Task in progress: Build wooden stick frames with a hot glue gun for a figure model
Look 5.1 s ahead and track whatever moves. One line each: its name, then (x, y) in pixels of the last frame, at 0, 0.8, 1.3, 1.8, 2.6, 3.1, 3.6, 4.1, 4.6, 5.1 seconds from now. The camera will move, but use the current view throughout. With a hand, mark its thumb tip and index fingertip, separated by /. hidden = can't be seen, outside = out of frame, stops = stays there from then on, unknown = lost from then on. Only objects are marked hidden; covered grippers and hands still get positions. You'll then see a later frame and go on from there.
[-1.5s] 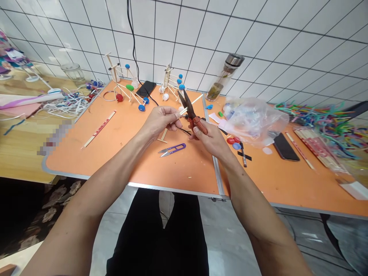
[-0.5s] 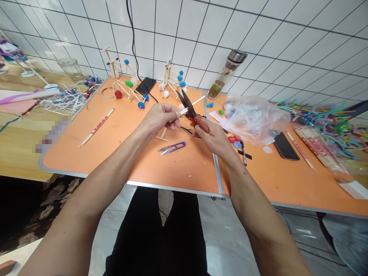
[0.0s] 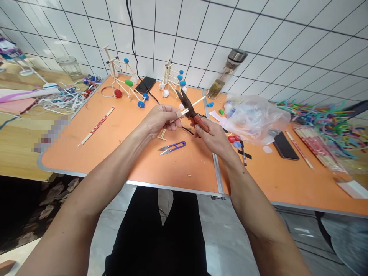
red-handled pliers: (193, 115) (194, 116) (196, 117) (197, 119) (201, 149) (202, 150) (214, 161) (221, 155) stops
thin wooden stick: (184, 111) (185, 112) (186, 115) (185, 116) (166, 108) (169, 107) (165, 106) (167, 107) (174, 108) (176, 112)
short wooden stick: (183, 113) (183, 115) (185, 117) (184, 118) (167, 109) (170, 108) (166, 108) (167, 108) (174, 109) (177, 113)
left hand: (182, 116)/(181, 119) (182, 117)/(180, 120) (184, 119)/(182, 123) (184, 120)/(181, 122) (170, 109)/(167, 110) (172, 109)/(170, 111) (167, 107)/(166, 109) (172, 106)/(167, 109) (180, 109)/(174, 113) (183, 113)/(177, 117)
right hand: (193, 124)/(188, 121) (196, 127)/(189, 122) (194, 129)/(192, 126) (192, 130)/(192, 128) (201, 156)/(204, 154) (200, 154)/(203, 147) (212, 165)/(214, 157) (209, 146)/(207, 141) (171, 118)/(177, 115) (172, 121)/(178, 121)

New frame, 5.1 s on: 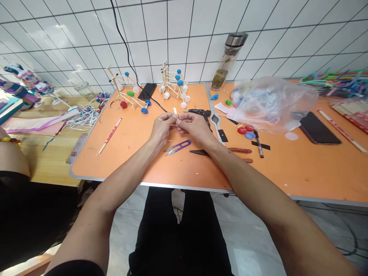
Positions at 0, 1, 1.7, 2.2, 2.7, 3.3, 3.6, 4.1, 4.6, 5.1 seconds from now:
H-shaped wooden stick frame: (168, 134) (168, 134) (168, 134) (168, 134) (168, 134) (168, 134) (168, 134) (168, 134) (168, 129) (167, 125)
thin wooden stick: (175, 113) (179, 116) (177, 110) (179, 110) (180, 108) (180, 111) (182, 113) (180, 131) (179, 131) (177, 127)
short wooden stick: (176, 114) (177, 118) (177, 117) (178, 117) (178, 114) (178, 115) (168, 109) hidden hidden hidden
left hand: (182, 113)/(177, 119) (177, 109)/(173, 114) (171, 111)/(173, 113) (172, 112)/(174, 114) (173, 109)/(172, 112) (178, 108)/(174, 113) (169, 111)/(170, 111) (164, 126)/(168, 127) (161, 121)/(163, 122) (159, 118)/(162, 119)
right hand: (172, 123)/(179, 121) (177, 121)/(180, 123) (179, 121)/(181, 123) (182, 121)/(183, 124) (188, 105)/(187, 117) (182, 118)/(181, 122) (185, 121)/(184, 124) (184, 132)/(184, 137) (185, 132)/(184, 137) (184, 130)/(185, 134)

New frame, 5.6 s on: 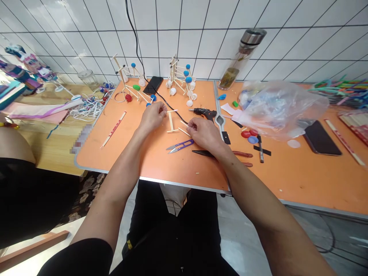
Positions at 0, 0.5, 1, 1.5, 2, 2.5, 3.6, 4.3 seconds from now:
H-shaped wooden stick frame: (171, 121) (177, 122) (190, 118) (191, 116) (171, 104) (170, 104) (173, 105) (174, 105)
short wooden stick: hidden hidden (168, 106) (179, 107) (192, 108) (182, 118) stops
left hand: (162, 114)/(165, 114) (169, 115)/(170, 115) (170, 101)/(165, 109) (185, 118)/(190, 124) (180, 111)/(182, 111) (178, 109)/(179, 108) stops
right hand: (190, 128)/(189, 130) (183, 127)/(183, 128) (190, 118)/(191, 119) (190, 117)/(190, 118) (195, 114)/(193, 117) (187, 121)/(184, 123) stops

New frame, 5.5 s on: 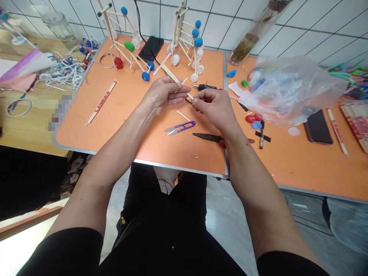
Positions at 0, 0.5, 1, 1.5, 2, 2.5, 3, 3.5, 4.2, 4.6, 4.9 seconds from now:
H-shaped wooden stick frame: (171, 75) (170, 79) (170, 80) (168, 80) (168, 81) (168, 80) (168, 80) (168, 80) (168, 80) (166, 79) (157, 76)
short wooden stick: (190, 96) (194, 88) (191, 88) (192, 88) (191, 87) (192, 85) (192, 85) (192, 85) (191, 86) (192, 87) (187, 99)
left hand: (184, 85)/(182, 81) (187, 87)/(185, 82) (187, 87)/(188, 86) (186, 87)/(187, 85) (187, 87)/(186, 85) (188, 86)/(185, 85) (186, 87)/(186, 85) (186, 87)/(186, 85) (186, 87)/(186, 85) (182, 83)/(182, 82) (171, 76)/(171, 77)
right hand: (191, 102)/(192, 104) (198, 93)/(194, 95) (198, 93)/(192, 94) (198, 91)/(194, 93) (200, 91)/(194, 92) (200, 92)/(194, 92) (201, 93)/(194, 92) (201, 93)/(194, 93) (200, 92)/(194, 92) (200, 92)/(195, 92) (195, 100)/(190, 102)

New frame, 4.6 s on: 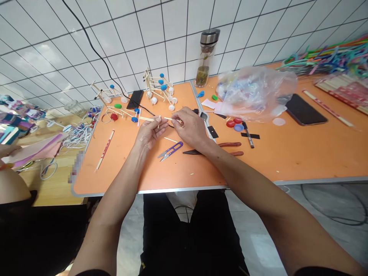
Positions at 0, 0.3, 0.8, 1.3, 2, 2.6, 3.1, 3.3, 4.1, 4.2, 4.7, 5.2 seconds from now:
short wooden stick: (168, 119) (170, 127) (164, 142) (163, 144) (163, 145) (165, 143) stops
left hand: (161, 118)/(160, 118) (152, 116)/(152, 116) (155, 117)/(155, 116) (155, 118)/(157, 118) (157, 117)/(158, 118) (157, 116)/(157, 117) stops
right hand: (176, 120)/(172, 122) (176, 126)/(173, 129) (169, 139)/(168, 143) (168, 140)/(168, 145) (167, 141)/(167, 145) (175, 126)/(172, 128) (171, 129)/(170, 131) (169, 130)/(169, 133) (182, 117)/(179, 118) (184, 114)/(180, 116) (212, 74)/(205, 83) (231, 81)/(225, 86)

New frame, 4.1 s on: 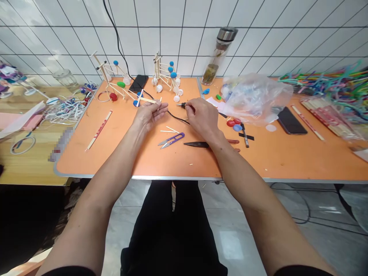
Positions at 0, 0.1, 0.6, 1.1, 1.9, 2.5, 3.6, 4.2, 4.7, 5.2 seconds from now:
black hot glue gun: (183, 106) (183, 106) (183, 106) (183, 106) (193, 107) (196, 97) (200, 86) (195, 92) stops
right hand: (189, 107)/(184, 108) (193, 103)/(187, 106) (232, 64)/(221, 74) (243, 79)/(234, 85) (197, 117)/(199, 111) (199, 107)/(205, 99) (203, 78)/(197, 96) (192, 96)/(191, 105) (193, 95)/(194, 105) (193, 95)/(195, 105)

